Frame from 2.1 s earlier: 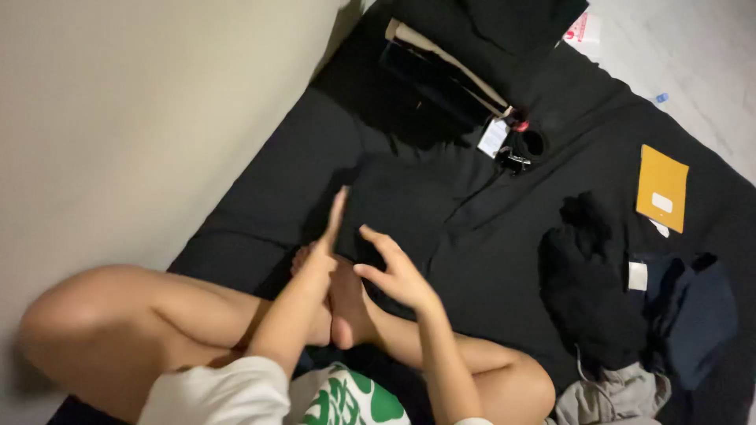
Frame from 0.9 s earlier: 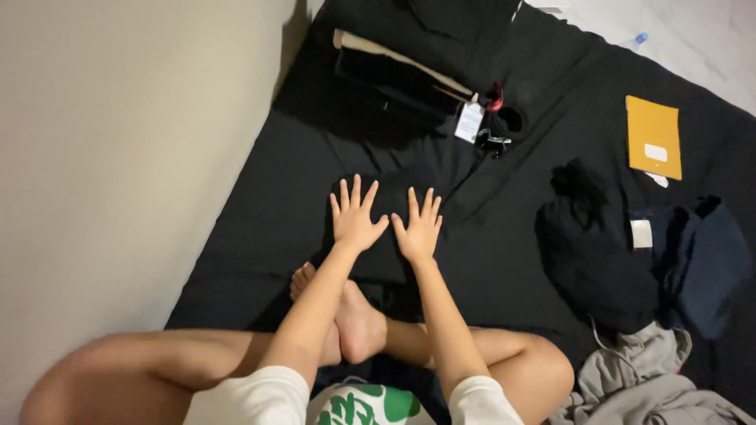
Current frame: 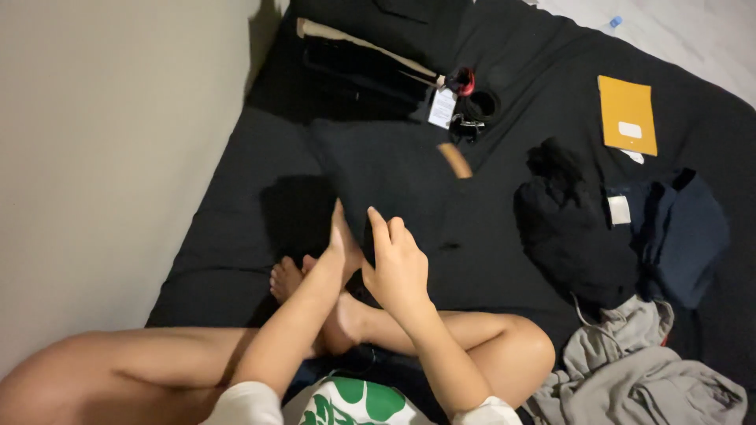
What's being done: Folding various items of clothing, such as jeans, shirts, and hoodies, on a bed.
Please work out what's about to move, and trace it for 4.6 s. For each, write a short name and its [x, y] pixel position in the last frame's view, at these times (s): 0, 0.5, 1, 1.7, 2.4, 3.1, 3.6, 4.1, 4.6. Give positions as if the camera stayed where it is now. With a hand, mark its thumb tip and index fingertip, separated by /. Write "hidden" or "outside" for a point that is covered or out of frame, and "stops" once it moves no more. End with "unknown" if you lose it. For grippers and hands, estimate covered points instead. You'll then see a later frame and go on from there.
black jeans with brown patch: [390, 189] [397, 209] [400, 216] [408, 205] outside outside outside outside outside
left hand: [338, 199]/[375, 196] [355, 209]/[375, 207] [375, 212]/[379, 208] [368, 181]/[369, 170] outside outside outside outside outside
right hand: [369, 260]/[372, 209] [388, 243]/[394, 217] [396, 267]/[432, 255] [444, 231]/[453, 211] outside outside outside outside outside

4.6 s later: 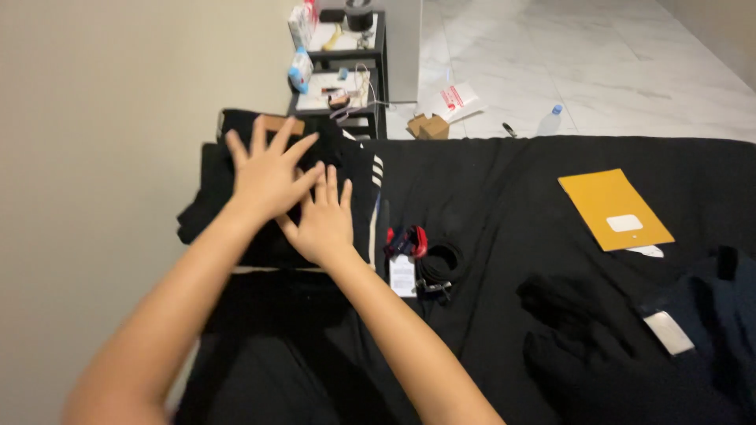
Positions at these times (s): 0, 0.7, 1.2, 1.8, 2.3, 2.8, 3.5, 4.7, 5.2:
black jeans with brown patch: [289, 187] [282, 186] [293, 192] [269, 204] [243, 190] [266, 217] stops
black shirt: [602, 380] [602, 380] [602, 380] [602, 380] [602, 380] [628, 395] outside outside [405, 422]
left hand: [319, 172]/[312, 136] [270, 212]/[252, 173] [261, 216]/[239, 193] [284, 248]/[268, 213] [298, 248]/[282, 210] [452, 414]/[442, 370] [370, 380]/[369, 386] outside outside/[331, 379]
right hand: [276, 214]/[306, 171] [279, 222]/[300, 168] [312, 224]/[307, 192] [267, 306]/[261, 252] [356, 349]/[345, 302] [550, 359]/[574, 345] [442, 405]/[448, 360] [493, 419]/[497, 404] [469, 424]/[450, 359]

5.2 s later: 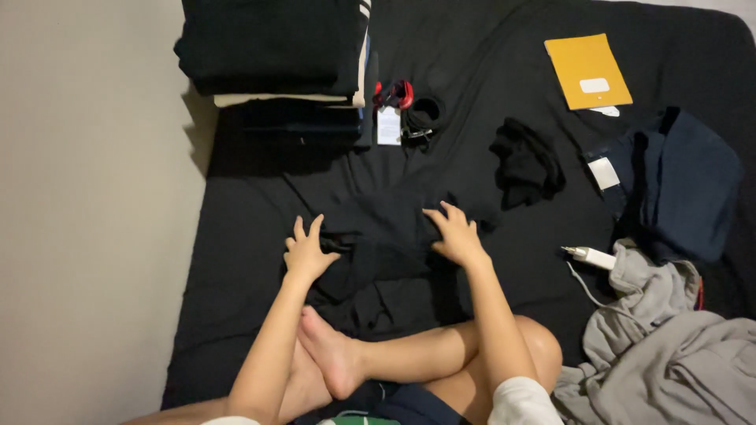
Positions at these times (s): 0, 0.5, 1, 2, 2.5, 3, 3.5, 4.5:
black shirt: [384, 246] [397, 277] [367, 250] [412, 258] [340, 248] [358, 246] [337, 256] [313, 261]
left hand: [339, 255]/[321, 217] [291, 274]/[289, 271] [309, 249]/[291, 242] [360, 279]/[379, 261] [331, 307]/[336, 277] [321, 276]/[334, 270] [257, 292]/[270, 274] [154, 286]/[169, 258]
right hand: [435, 257]/[426, 208] [532, 236]/[520, 225] [434, 223]/[459, 193] [510, 218]/[512, 209] [412, 164]/[415, 128] [356, 313]/[347, 321] [474, 235]/[459, 226] [633, 274]/[626, 257]

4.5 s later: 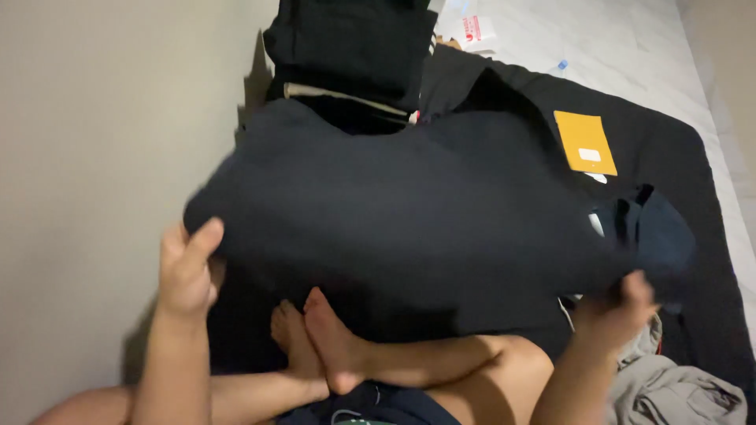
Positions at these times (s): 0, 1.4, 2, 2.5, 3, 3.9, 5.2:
black shirt: [413, 207] [373, 216] [368, 212] [349, 220] [355, 225] [348, 225] [363, 223]
left hand: [218, 223]/[232, 202] [287, 263]/[268, 256] [260, 269]/[250, 262] [270, 253]/[261, 243] [275, 257]/[267, 238] [264, 257]/[252, 241] [270, 263]/[253, 259]
right hand: [627, 281]/[622, 267] [475, 244]/[489, 237] [479, 260]/[486, 250] [355, 278]/[351, 260] [321, 236]/[319, 235] [439, 264]/[448, 242] [466, 250]/[481, 250]

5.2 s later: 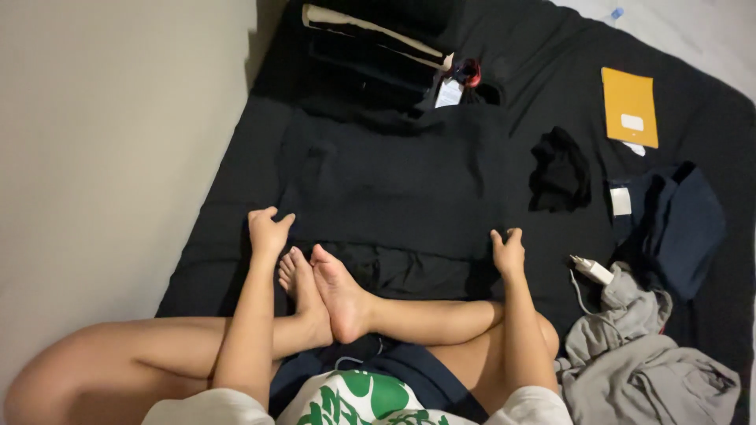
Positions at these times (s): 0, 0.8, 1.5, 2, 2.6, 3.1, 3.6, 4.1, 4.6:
black shirt: [392, 187] [383, 181] [387, 189] [383, 190] [384, 186] [376, 168] [387, 175] [392, 186] [422, 196]
left hand: [292, 214]/[275, 208] [334, 210]/[338, 178] [334, 208]/[332, 177] [336, 221]/[346, 199] [337, 221]/[348, 198] [337, 196]/[329, 162] [329, 109]/[314, 90] [335, 122]/[329, 115] [317, 197]/[325, 176]
right hand: [494, 229]/[509, 231] [329, 222]/[332, 192] [470, 212]/[497, 193] [315, 164]/[320, 142] [325, 154]/[318, 124] [365, 167]/[383, 140] [468, 146]/[479, 126] [469, 155]/[476, 144] [502, 224]/[517, 199]

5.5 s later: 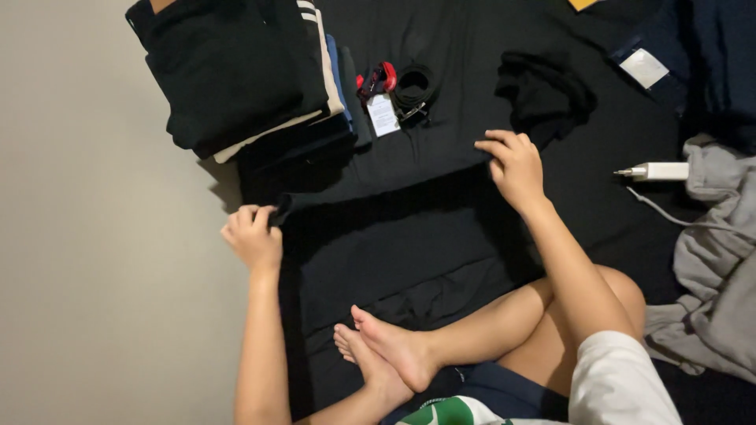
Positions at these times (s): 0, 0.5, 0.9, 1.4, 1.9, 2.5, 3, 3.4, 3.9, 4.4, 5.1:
black shirt: [392, 218] [387, 234] [387, 226] [390, 232] [389, 225] [400, 215] [394, 223] [376, 231] [364, 236] [367, 236] [326, 250]
left hand: [272, 226]/[274, 209] [316, 294]/[307, 276] [291, 242]/[269, 242] [275, 239]/[265, 243] [264, 235]/[247, 230] [351, 247]/[333, 223] [325, 251]/[299, 232] [347, 255]/[333, 235] [396, 236]/[372, 219] [402, 244]/[375, 222] [337, 240]/[342, 224]
right hand: [493, 158]/[481, 147] [484, 195]/[491, 163] [473, 174]/[493, 166] [481, 170]/[492, 151] [498, 153]/[504, 146] [497, 170]/[519, 167] [492, 177]/[504, 162] [457, 192]/[461, 166] [423, 219]/[421, 202] [432, 220]/[441, 185] [364, 253]/[358, 209]

